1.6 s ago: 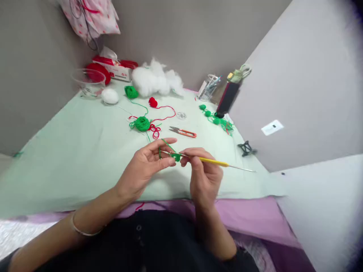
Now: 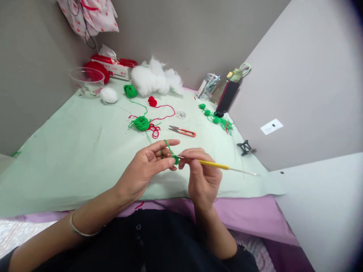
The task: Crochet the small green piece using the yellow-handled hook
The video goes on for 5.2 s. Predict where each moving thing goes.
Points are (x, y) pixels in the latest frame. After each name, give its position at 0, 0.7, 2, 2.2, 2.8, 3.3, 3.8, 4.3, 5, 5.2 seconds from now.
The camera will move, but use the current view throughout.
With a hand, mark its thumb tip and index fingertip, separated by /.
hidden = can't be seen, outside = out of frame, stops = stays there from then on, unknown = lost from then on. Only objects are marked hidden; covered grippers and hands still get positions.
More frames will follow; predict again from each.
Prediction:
yellow-handled crochet hook: (212, 164) (210, 160) (197, 184) (213, 163) (208, 163) (213, 157) (184, 192) (216, 161) (217, 160) (211, 159)
right hand: (194, 158)/(185, 157) (189, 155)/(182, 153) (181, 167)/(174, 161) (194, 158)/(185, 156) (191, 157)/(184, 154) (199, 155)/(189, 156) (177, 166)/(170, 160) (198, 157)/(189, 156) (196, 155)/(189, 152) (191, 155)/(185, 151)

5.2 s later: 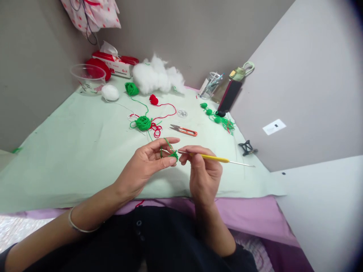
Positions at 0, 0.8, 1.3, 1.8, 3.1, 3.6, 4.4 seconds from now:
yellow-handled crochet hook: (212, 158) (213, 155) (184, 191) (203, 173) (220, 163) (209, 176) (207, 163)
loosely wound green yarn ball: (143, 123) (143, 123) (143, 123) (144, 125) (145, 129) (146, 133) (146, 134)
right hand: (192, 153)/(187, 150) (199, 153)/(190, 154) (177, 165)/(171, 158) (181, 160)/(175, 155) (199, 160)/(190, 157) (187, 163)/(179, 157) (190, 156)/(182, 155)

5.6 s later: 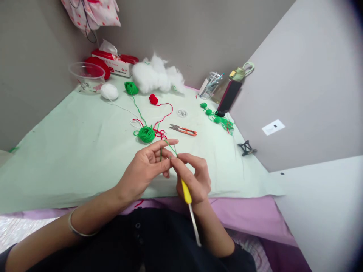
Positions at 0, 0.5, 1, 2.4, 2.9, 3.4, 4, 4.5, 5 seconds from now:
yellow-handled crochet hook: (187, 193) (212, 166) (212, 161) (208, 155) (208, 158) (207, 161) (209, 159) (218, 166) (211, 189)
left hand: (181, 159)/(179, 142) (182, 159)/(183, 144) (179, 156)/(183, 145) (175, 148)/(176, 142) (178, 156)/(178, 140) (179, 158)/(175, 138) (174, 155)/(172, 134) (172, 156)/(174, 135) (171, 156)/(172, 141)
right hand: (178, 168)/(171, 160) (188, 159)/(181, 154) (195, 157)/(187, 154) (199, 152)/(192, 152) (192, 152)/(184, 151) (192, 155)/(185, 151) (192, 155)/(186, 153) (196, 162)/(188, 158) (190, 170)/(179, 166)

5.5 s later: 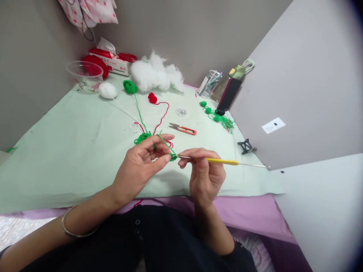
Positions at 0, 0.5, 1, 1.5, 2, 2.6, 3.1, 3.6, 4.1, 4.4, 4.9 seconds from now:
yellow-handled crochet hook: (219, 161) (202, 190) (220, 167) (189, 190) (217, 162) (211, 155) (218, 164) (216, 180) (219, 164) (207, 166) (205, 152)
left hand: (173, 154)/(174, 143) (170, 155)/(174, 148) (172, 151)/(173, 135) (177, 155)/(179, 142) (173, 153)/(173, 145) (177, 158)/(178, 146) (175, 157)/(177, 145) (175, 157)/(175, 139) (175, 153)/(178, 142) (178, 156)/(179, 138) (177, 156)/(182, 145)
right hand: (201, 157)/(191, 157) (182, 170)/(173, 164) (198, 160)/(189, 155) (176, 164)/(171, 158) (200, 157)/(193, 155) (198, 152)/(190, 153) (197, 159)/(187, 157) (191, 168)/(181, 163) (197, 158)/(189, 155) (186, 159)/(177, 156) (200, 148)/(192, 152)

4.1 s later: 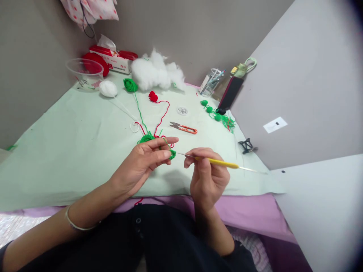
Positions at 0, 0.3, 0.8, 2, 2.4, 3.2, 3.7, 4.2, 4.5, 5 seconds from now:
yellow-handled crochet hook: (220, 163) (208, 165) (206, 151) (213, 155) (211, 154) (219, 166) (221, 171) (218, 180) (210, 180) (221, 160)
left hand: (176, 152)/(179, 141) (179, 155)/(180, 137) (178, 155)/(183, 144) (175, 148)/(175, 133) (177, 149)/(179, 141) (177, 156)/(180, 141) (177, 157)/(179, 143) (178, 157)/(179, 144) (179, 159)/(180, 142) (176, 156)/(181, 144)
right hand: (198, 157)/(190, 154) (187, 158)/(178, 155) (201, 148)/(193, 151) (193, 152)/(184, 148) (197, 151)/(188, 148) (195, 160)/(186, 156) (195, 164)/(186, 158) (192, 169)/(184, 162) (189, 168)/(179, 164) (206, 157)/(195, 156)

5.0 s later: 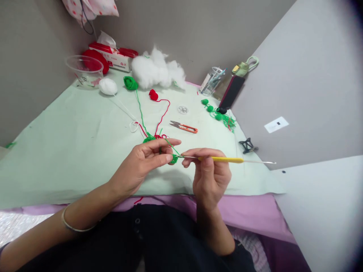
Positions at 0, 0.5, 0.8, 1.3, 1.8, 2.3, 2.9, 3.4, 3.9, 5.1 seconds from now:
yellow-handled crochet hook: (222, 159) (219, 172) (210, 186) (219, 159) (218, 181) (184, 193) (208, 166) (208, 159) (219, 162) (208, 160)
left hand: (176, 155)/(182, 143) (176, 154)/(181, 143) (181, 158)/(179, 140) (178, 155)/(182, 141) (176, 154)/(177, 143) (178, 156)/(178, 136) (180, 157)/(181, 138) (181, 156)/(182, 140) stops
right hand: (206, 156)/(195, 154) (194, 163)/(186, 160) (185, 167)/(181, 161) (203, 156)/(195, 155) (190, 167)/(183, 161) (177, 164)/(169, 159) (184, 157)/(177, 152) (190, 154)/(183, 151) (199, 158)/(189, 154) (190, 154)/(183, 151)

